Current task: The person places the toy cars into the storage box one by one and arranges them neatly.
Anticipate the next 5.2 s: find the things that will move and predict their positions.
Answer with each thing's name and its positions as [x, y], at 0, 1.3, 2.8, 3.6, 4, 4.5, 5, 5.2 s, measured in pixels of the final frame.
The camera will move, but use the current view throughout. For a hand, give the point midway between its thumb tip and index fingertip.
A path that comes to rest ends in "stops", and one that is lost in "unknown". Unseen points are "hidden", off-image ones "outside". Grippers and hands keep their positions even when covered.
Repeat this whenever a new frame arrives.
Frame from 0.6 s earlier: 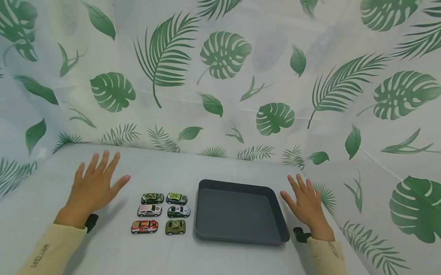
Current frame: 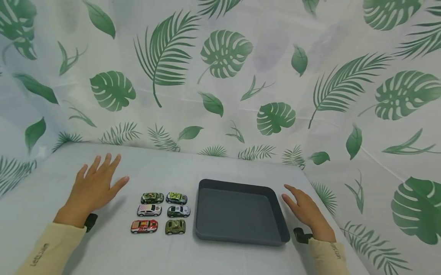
green camouflage toy car: [152, 198] [152, 198] [153, 196] [152, 195] [153, 193] [156, 185] [165, 178] [170, 176]
left hand: [133, 167] [154, 187] [158, 195] [159, 194] [159, 191] [162, 184] [171, 177] [175, 175]
right hand: [290, 190] [282, 201] stops

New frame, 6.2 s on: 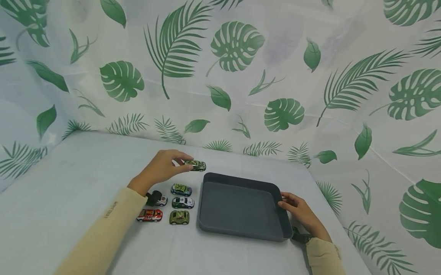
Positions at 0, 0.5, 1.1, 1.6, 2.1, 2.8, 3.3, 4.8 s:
green camouflage toy car: [195, 166] [205, 165] [215, 167] [223, 170] [234, 171] [247, 178] [253, 184] [262, 195]
left hand: [200, 164] [210, 164] [220, 165] [228, 168] [239, 170] [252, 177] [259, 182] [268, 192]

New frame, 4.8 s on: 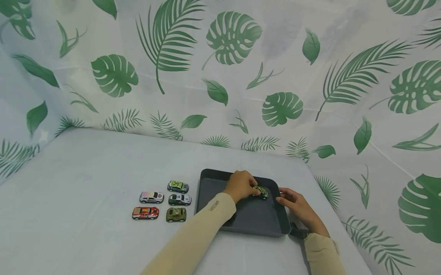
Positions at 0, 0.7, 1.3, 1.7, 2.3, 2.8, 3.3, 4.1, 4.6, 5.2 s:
left hand: [266, 189] [268, 192] [267, 192] [266, 187] [263, 183] [260, 187] [251, 190] [223, 191] [204, 188] [178, 176]

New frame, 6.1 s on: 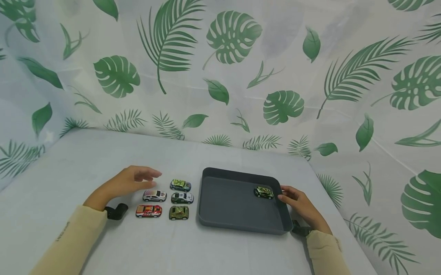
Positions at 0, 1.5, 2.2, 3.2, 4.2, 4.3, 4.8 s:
white and pink toy car: [154, 196] [155, 195] [155, 193] [159, 180] [175, 178] [177, 177] [186, 176]
left hand: [167, 180] [163, 197] [162, 193] [169, 180] [183, 178] [185, 178] [195, 176]

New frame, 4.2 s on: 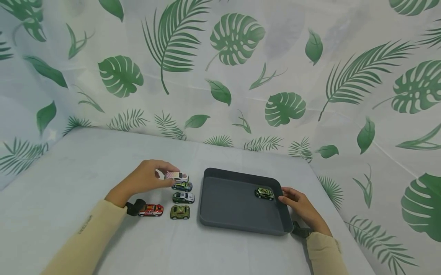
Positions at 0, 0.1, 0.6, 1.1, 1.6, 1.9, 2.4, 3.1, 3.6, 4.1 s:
white and pink toy car: [177, 177] [180, 176] [188, 176] [198, 175] [210, 176] [217, 176] [225, 178] [238, 180] [246, 185] [253, 189]
left hand: [185, 178] [187, 177] [196, 176] [205, 175] [217, 176] [224, 176] [232, 178] [246, 180] [253, 185] [260, 189]

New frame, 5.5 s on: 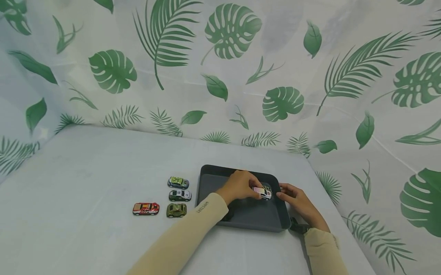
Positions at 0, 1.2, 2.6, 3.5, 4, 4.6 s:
left hand: [268, 193] [269, 199] [272, 191] [268, 191] [264, 192] [254, 195]

